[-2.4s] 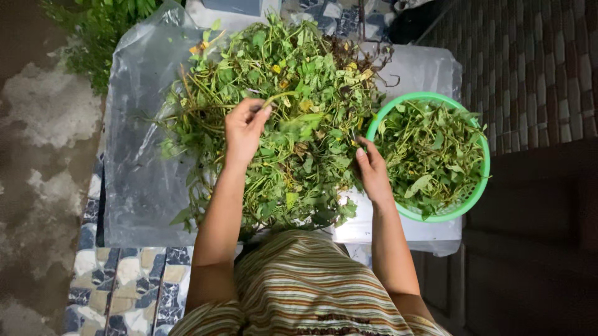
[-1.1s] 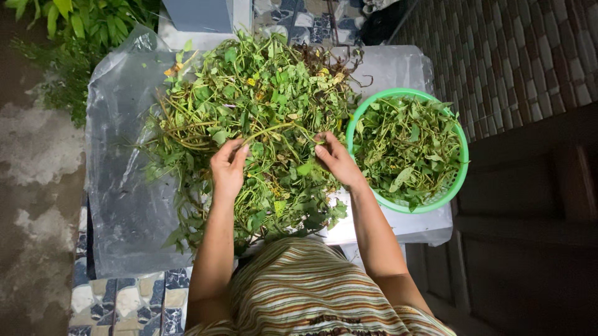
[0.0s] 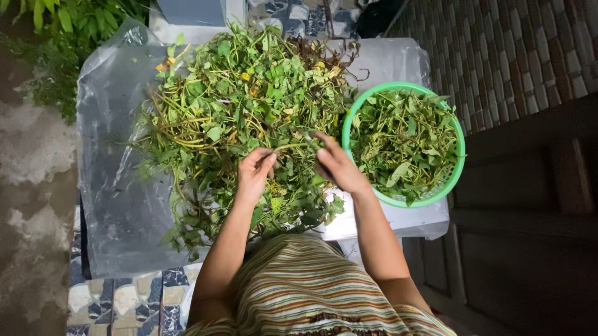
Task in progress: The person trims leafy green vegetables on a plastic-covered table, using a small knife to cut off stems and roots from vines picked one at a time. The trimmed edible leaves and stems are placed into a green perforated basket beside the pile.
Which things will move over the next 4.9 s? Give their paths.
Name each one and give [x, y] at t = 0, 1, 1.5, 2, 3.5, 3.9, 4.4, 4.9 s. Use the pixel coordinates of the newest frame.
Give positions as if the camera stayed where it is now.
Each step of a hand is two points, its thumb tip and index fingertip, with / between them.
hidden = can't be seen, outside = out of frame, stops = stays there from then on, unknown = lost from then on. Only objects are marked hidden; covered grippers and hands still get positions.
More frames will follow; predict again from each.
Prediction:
small knife with black handle: [314, 149] [375, 111] [311, 148] [384, 126] [402, 134] [398, 137] [362, 135] [305, 153]
long green vine stem: [288, 147] [311, 144] [304, 156] [321, 155] hidden hidden hidden hidden
left hand: [274, 157]/[277, 155] [291, 158]/[292, 157] [294, 166]/[298, 160] [302, 172]/[301, 173] [363, 147]/[364, 145] [363, 151]/[369, 149] [272, 75]/[262, 58] [250, 144]/[242, 142]
right hand: [320, 152]/[313, 136] [371, 122]/[385, 120] [317, 157]/[325, 144] [381, 133]/[413, 122] [402, 134]/[412, 125] [397, 137]/[414, 127] [366, 146]/[376, 130] [310, 161]/[311, 150]

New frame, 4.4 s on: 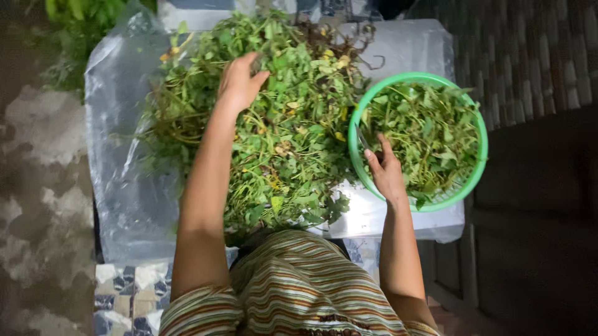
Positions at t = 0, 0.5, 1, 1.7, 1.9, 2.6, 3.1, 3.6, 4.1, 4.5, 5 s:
small knife with black handle: [363, 140] [302, 157] [300, 159] [310, 159] [294, 163] [324, 171] [305, 167] [292, 154] [346, 57] [272, 147] [302, 128]
leafy green vine sprig: hidden hidden hidden hidden hidden [274, 127] [275, 127] [278, 133] [248, 127] [252, 126] [210, 114]
left hand: [266, 75]/[257, 57] [246, 146]/[238, 143] [256, 137]/[253, 136] [252, 120]/[249, 112] [247, 198]/[235, 185] [265, 117]/[259, 108] [268, 127]/[264, 118] [269, 131]/[265, 125] [243, 135]/[236, 127] [247, 138]/[244, 136] [197, 121]/[197, 113]
right hand: [366, 152]/[379, 134] [306, 166]/[309, 153] [307, 170]/[309, 159] [314, 168]/[315, 160] [300, 173]/[301, 165] [305, 175]/[316, 156] [307, 170]/[310, 158] [279, 158]/[285, 157] [343, 67]/[359, 46] [255, 160]/[268, 143] [286, 138]/[306, 105]

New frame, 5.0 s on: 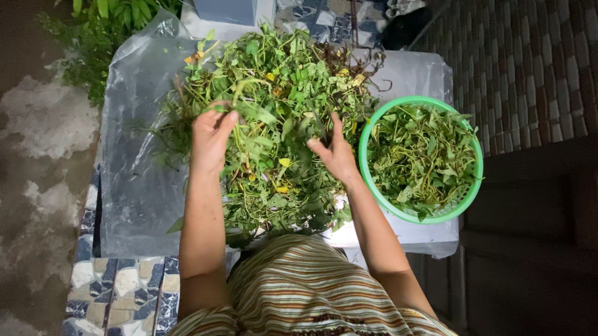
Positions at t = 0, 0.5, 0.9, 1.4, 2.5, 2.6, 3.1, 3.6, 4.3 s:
small knife with black handle: [326, 133] [343, 138] [356, 143] [356, 134] [382, 131] [397, 129] hidden hidden hidden
leafy green vine sprig: [249, 110] [305, 149] [322, 153] [334, 159] [298, 152] [290, 149] [303, 147] [394, 126] hidden
left hand: [236, 115]/[237, 108] [286, 137]/[288, 128] [308, 153]/[303, 141] [326, 168]/[326, 163] [315, 162]/[314, 164] [308, 158]/[309, 160] [298, 157]/[300, 158] [282, 159]/[283, 153] [305, 168]/[305, 165]
right hand: [312, 140]/[331, 113] [331, 139]/[331, 132] [363, 141]/[355, 143] [358, 148]/[362, 146] [384, 137]/[397, 133] [392, 141]/[423, 132] [323, 155]/[324, 146] [411, 136]/[401, 149] [317, 161]/[319, 158]

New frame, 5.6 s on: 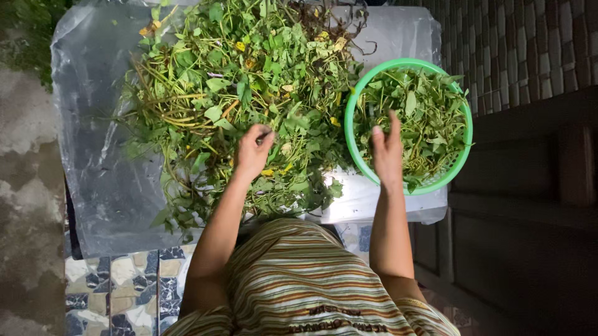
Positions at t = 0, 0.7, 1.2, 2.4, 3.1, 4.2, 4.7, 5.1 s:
small knife with black handle: [373, 119] [368, 117] [365, 116] [378, 112] hidden [391, 114] [304, 142] [373, 114]
thin leafy green sprig: [290, 126] [302, 136] [316, 147] [317, 145] [299, 124] [304, 147] [295, 134] hidden
thick orange-brown vine stem: [222, 124] [222, 124] [222, 124] [222, 124] [222, 124] [222, 124] [222, 124] [232, 116]
left hand: [272, 137]/[269, 134] [285, 141]/[290, 140] [299, 159]/[299, 155] [307, 155]/[308, 152] [292, 148]/[291, 137] [296, 144]/[292, 142] [296, 128]/[294, 124] [242, 132]/[226, 129]
right hand: [376, 126]/[392, 109] [310, 142]/[310, 131] [365, 123]/[364, 124] [377, 122]/[385, 117] [323, 144]/[316, 127] [391, 116]/[412, 109] [308, 151]/[309, 141] [376, 121]/[416, 103]

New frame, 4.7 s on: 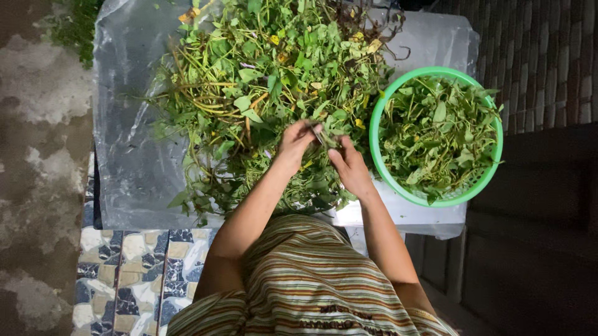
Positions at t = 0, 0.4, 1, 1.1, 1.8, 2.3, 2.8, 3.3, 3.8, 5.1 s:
small knife with black handle: [327, 142] [401, 121] [340, 129] [331, 132] [348, 118] [335, 140] [371, 129] [363, 128] [391, 112] [370, 117]
thick orange-brown vine stem: [249, 118] [262, 109] [270, 100] [281, 90] [279, 70] [286, 99] [334, 103] [356, 109] [341, 145] [337, 130]
left hand: [321, 127]/[319, 123] [265, 126]/[251, 121] [265, 105]/[258, 101] [266, 112]/[263, 108] [266, 107]/[269, 101] [284, 100]/[282, 98] [297, 100]/[283, 86] [328, 114]/[329, 109] [357, 131]/[358, 131] [321, 137]/[328, 143]
right hand: [331, 151]/[332, 142] [403, 128]/[449, 114] [343, 139]/[355, 112] [334, 145]/[341, 120] [354, 121]/[348, 99] [338, 144]/[340, 112] [380, 132]/[368, 121] [367, 141]/[394, 105] [394, 114]/[398, 110] [374, 128]/[383, 120]

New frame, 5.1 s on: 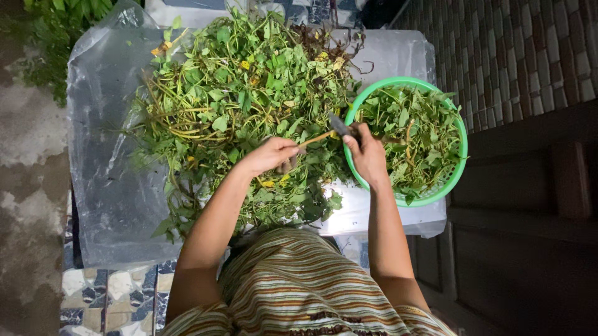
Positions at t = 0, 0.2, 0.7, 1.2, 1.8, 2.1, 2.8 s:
small knife with black handle: [340, 127] [359, 121] [315, 149] [376, 118] [318, 165] [322, 159] [313, 156]
thick orange-brown vine stem: [310, 142] [321, 149] [311, 159] [305, 146] [292, 137] [295, 140] [288, 144]
left hand: [297, 150]/[304, 154] [311, 158]/[317, 164] [313, 152]/[320, 156] [305, 136]/[312, 138] [285, 130]/[289, 128] [287, 135]/[287, 135] [274, 134]/[272, 133]
right hand: [345, 137]/[352, 128] [361, 128]/[363, 128] [325, 160]/[330, 145] [379, 123]/[412, 106] [324, 160]/[310, 146] [330, 151]/[318, 158] [312, 147]/[312, 130]

